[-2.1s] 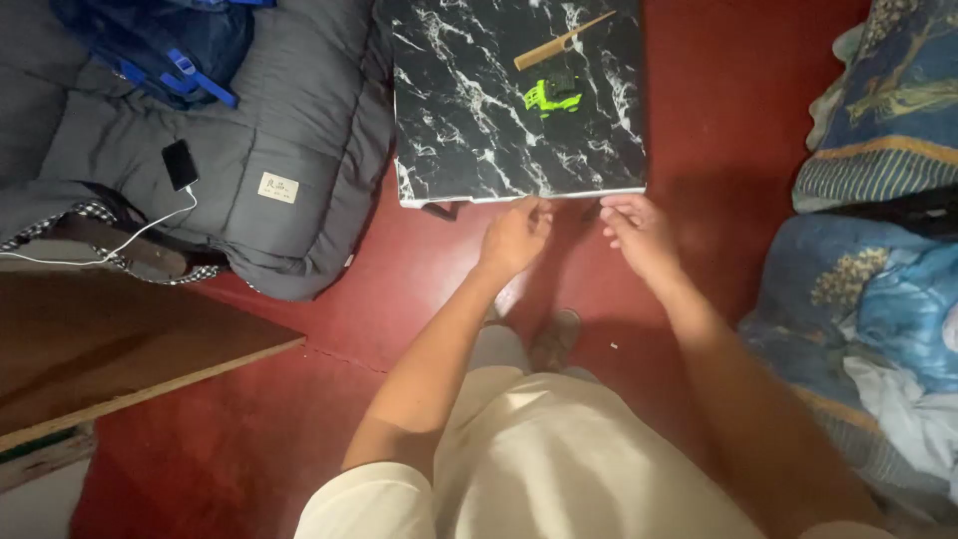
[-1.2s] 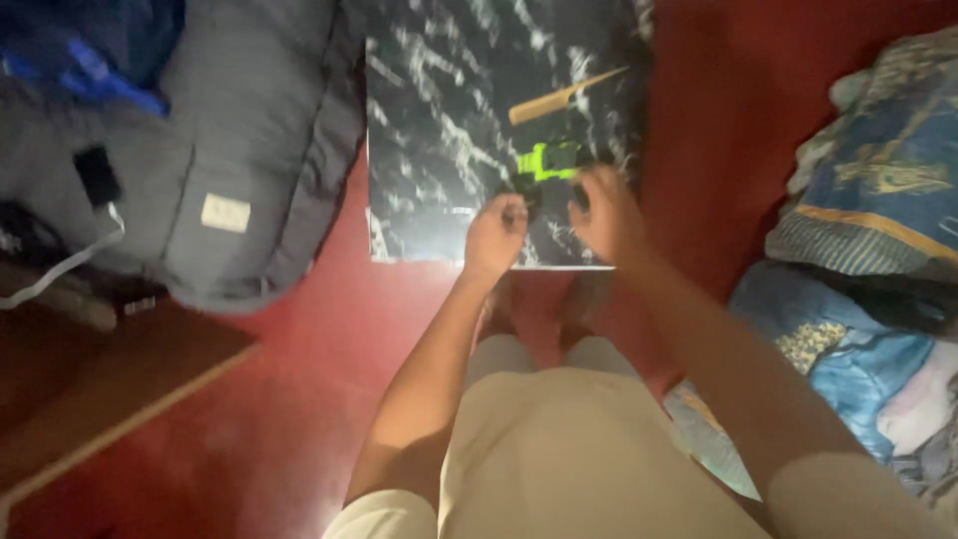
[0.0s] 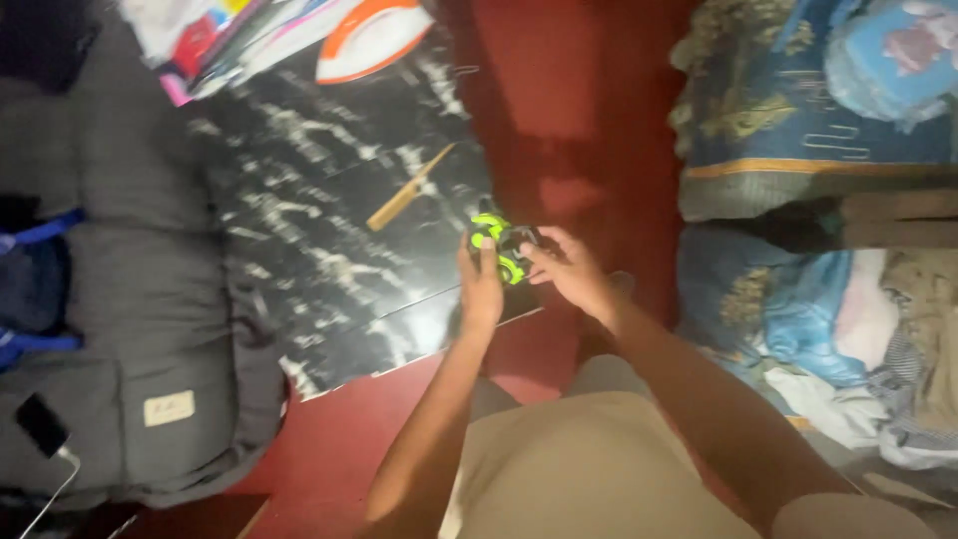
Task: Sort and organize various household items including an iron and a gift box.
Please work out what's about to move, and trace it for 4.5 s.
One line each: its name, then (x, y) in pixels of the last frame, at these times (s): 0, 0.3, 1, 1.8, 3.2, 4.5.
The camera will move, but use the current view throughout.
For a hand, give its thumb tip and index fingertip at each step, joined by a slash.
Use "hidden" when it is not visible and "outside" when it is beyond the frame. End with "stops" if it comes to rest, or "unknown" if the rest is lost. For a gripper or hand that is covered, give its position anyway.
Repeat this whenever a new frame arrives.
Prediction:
green and black toy car: (503, 249) (617, 190) (805, 19) outside outside outside
left hand: (490, 242)/(468, 230) (610, 194)/(589, 180) (795, 17)/outside outside outside outside
right hand: (528, 250)/(526, 236) (649, 193)/(637, 185) (844, 26)/outside outside outside outside

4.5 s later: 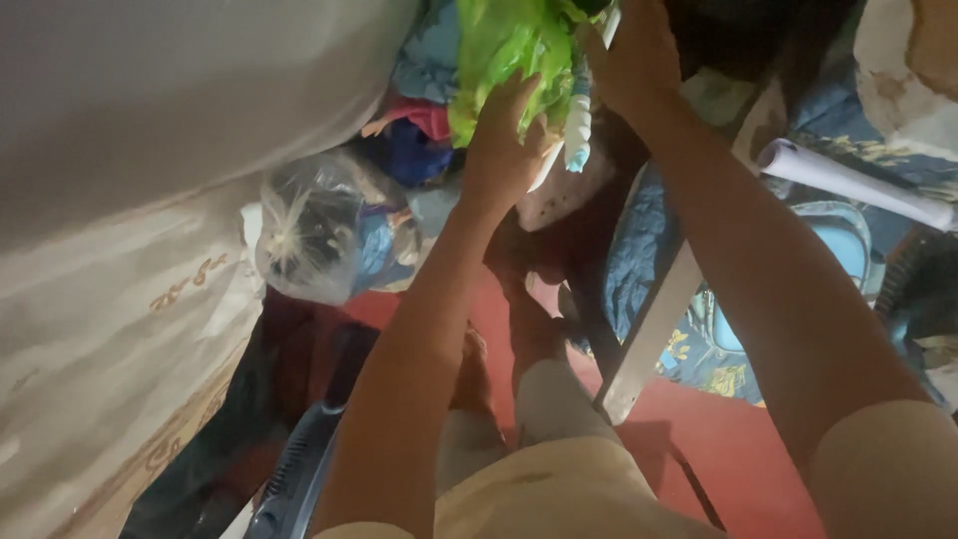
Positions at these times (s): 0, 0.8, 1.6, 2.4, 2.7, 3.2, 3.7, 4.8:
pink plush item in clear plastic wrap: (569, 187) (569, 187) (569, 187) (530, 230) (515, 306) (536, 436) (810, 535) (865, 328)
left hand: (544, 118)/(534, 71) (476, 331)/(477, 310) (483, 271)/(483, 255) (471, 290)/(469, 275) (479, 323)/(462, 298) (495, 448)/(480, 399) outside/(739, 486) (835, 377)/(776, 329)
right hand: (594, 34)/outside (521, 295)/(515, 287) (521, 221)/(518, 217) (524, 267)/(521, 257) (486, 380)/(514, 348) (579, 487)/(568, 447) outside/(875, 500) (919, 363)/(882, 337)

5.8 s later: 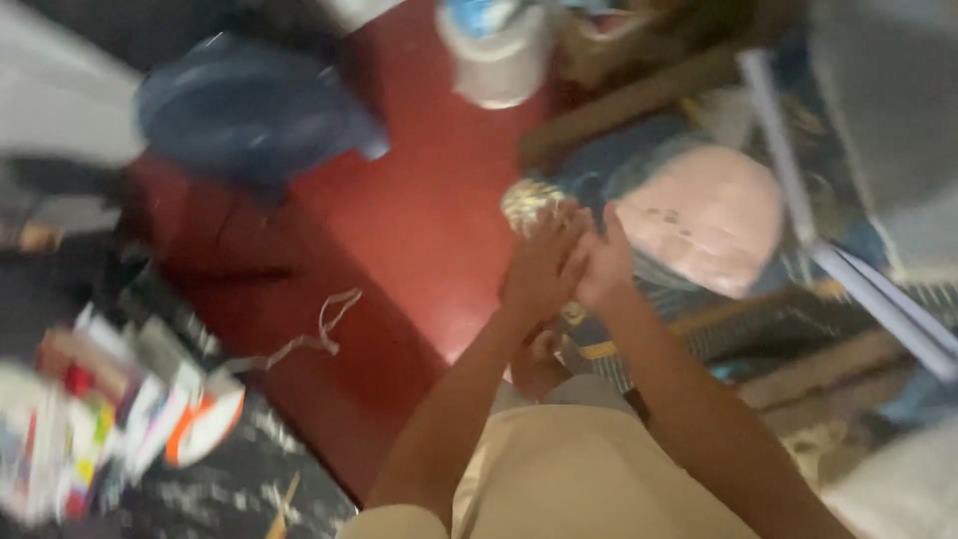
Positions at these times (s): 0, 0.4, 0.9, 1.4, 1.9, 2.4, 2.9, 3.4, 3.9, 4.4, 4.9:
orange and white iron with cord: (205, 425) (205, 425) (205, 425) (205, 425) (205, 425) (205, 425) (205, 425) (209, 422) (190, 449) (186, 445) (245, 393)
left hand: (583, 252)/(587, 213) (387, 353)/(379, 334) (324, 454)/(314, 437) (323, 372)/(312, 357) (259, 352)/(246, 342) (198, 397)/(196, 388) (207, 431)/(204, 431) (212, 432)/(187, 419) (224, 431)/(206, 428) (215, 413)/(205, 421) (252, 385)/(251, 383)
right hand: (613, 208)/(560, 203) (448, 285)/(421, 282) (353, 372)/(344, 377) (336, 304)/(331, 314) (266, 296)/(270, 303) (215, 350)/(218, 354) (220, 367)/(221, 371) (230, 379)/(226, 368) (172, 399)/(181, 391) (165, 380)/(163, 377) (225, 334)/(220, 327)

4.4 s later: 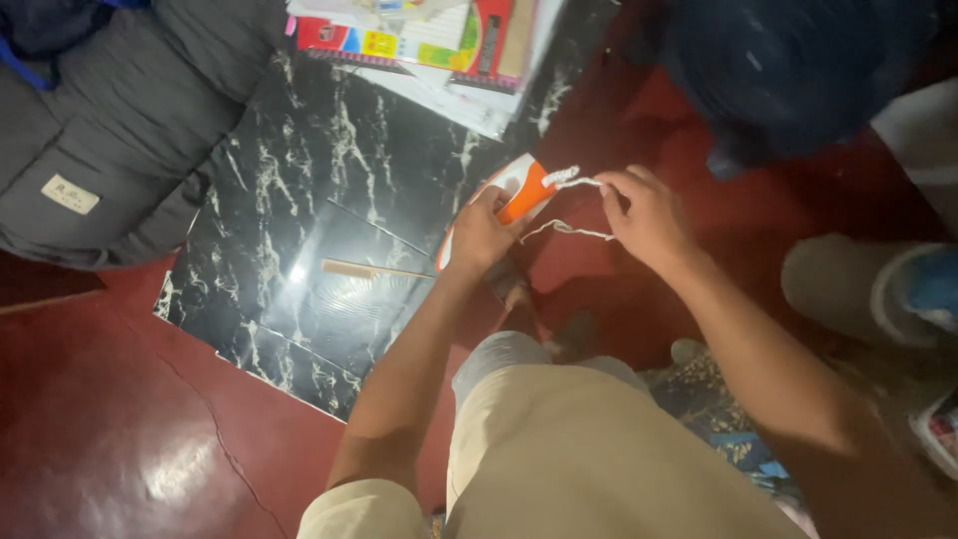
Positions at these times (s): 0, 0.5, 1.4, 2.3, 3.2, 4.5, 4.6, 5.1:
orange and white iron with cord: (495, 207) (594, 278) (539, 253) (540, 255) (564, 273) (561, 251) (560, 254) (548, 268)
left hand: (527, 216)/(504, 195) (596, 273)/(582, 256) (565, 246)/(558, 223) (573, 266)/(573, 249) (591, 282)/(607, 268) (587, 282)/(594, 277) (586, 284)/(591, 279) (579, 282)/(585, 272)
right hand: (601, 191)/(598, 182) (684, 261)/(688, 248) (572, 303)/(569, 287) (638, 249)/(632, 243) (629, 251)/(624, 232) (609, 251)/(633, 220) (613, 248)/(610, 231) (619, 254)/(605, 245)

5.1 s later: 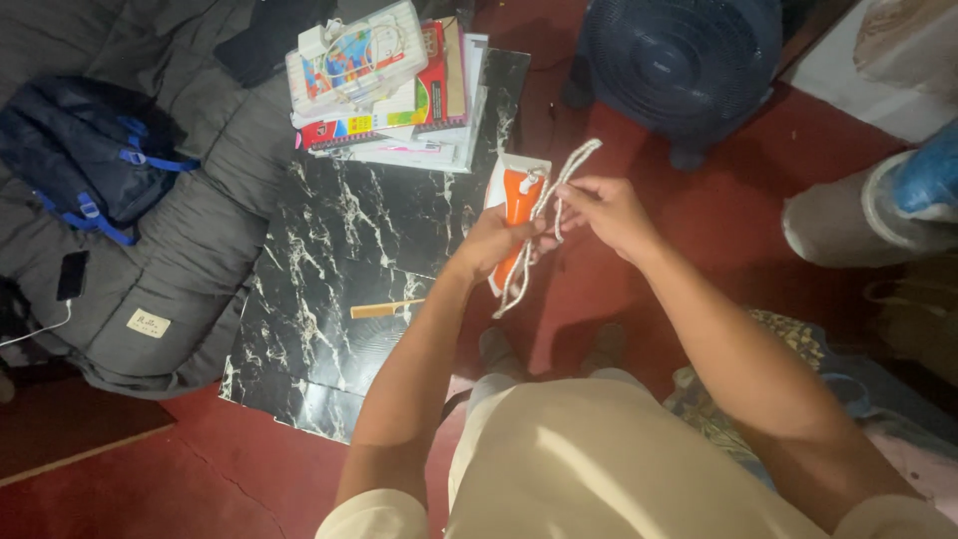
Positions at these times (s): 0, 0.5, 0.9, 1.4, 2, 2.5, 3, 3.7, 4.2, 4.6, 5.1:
orange and white iron with cord: (515, 222) (521, 211) (535, 179) (518, 193) (519, 220) (527, 219) (530, 222) (560, 217) (566, 228) (594, 246) (553, 240)
left hand: (541, 223)/(546, 218) (550, 209)/(558, 196) (560, 171)/(557, 174) (547, 174)/(543, 178) (539, 190)/(545, 191) (542, 204)/(548, 210) (549, 211)/(556, 215) (596, 216)/(597, 216) (603, 259)/(598, 241) (621, 279)/(629, 245) (574, 238)/(568, 226)
right hand: (563, 189)/(554, 192) (555, 171)/(553, 171) (620, 232)/(611, 237) (606, 221)/(600, 220) (565, 208)/(562, 192) (605, 206)/(609, 184) (587, 219)/(586, 215) (602, 217)/(597, 213) (598, 242)/(590, 239) (626, 258)/(612, 261) (609, 235)/(605, 237)

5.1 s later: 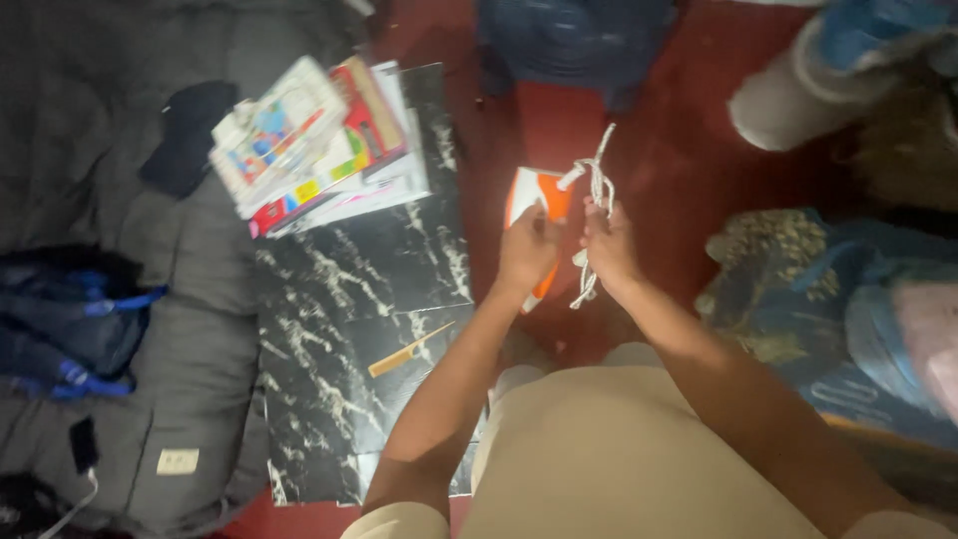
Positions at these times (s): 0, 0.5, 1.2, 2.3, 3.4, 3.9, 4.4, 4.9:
orange and white iron with cord: (539, 229) (503, 223) (480, 224) outside outside outside outside outside
left hand: (559, 220)/(548, 211) (524, 219)/(510, 205) (501, 226)/(471, 208) outside outside outside outside outside
right hand: (589, 204)/(585, 207) (537, 213)/(523, 204) (514, 205)/(504, 206) outside outside outside outside outside

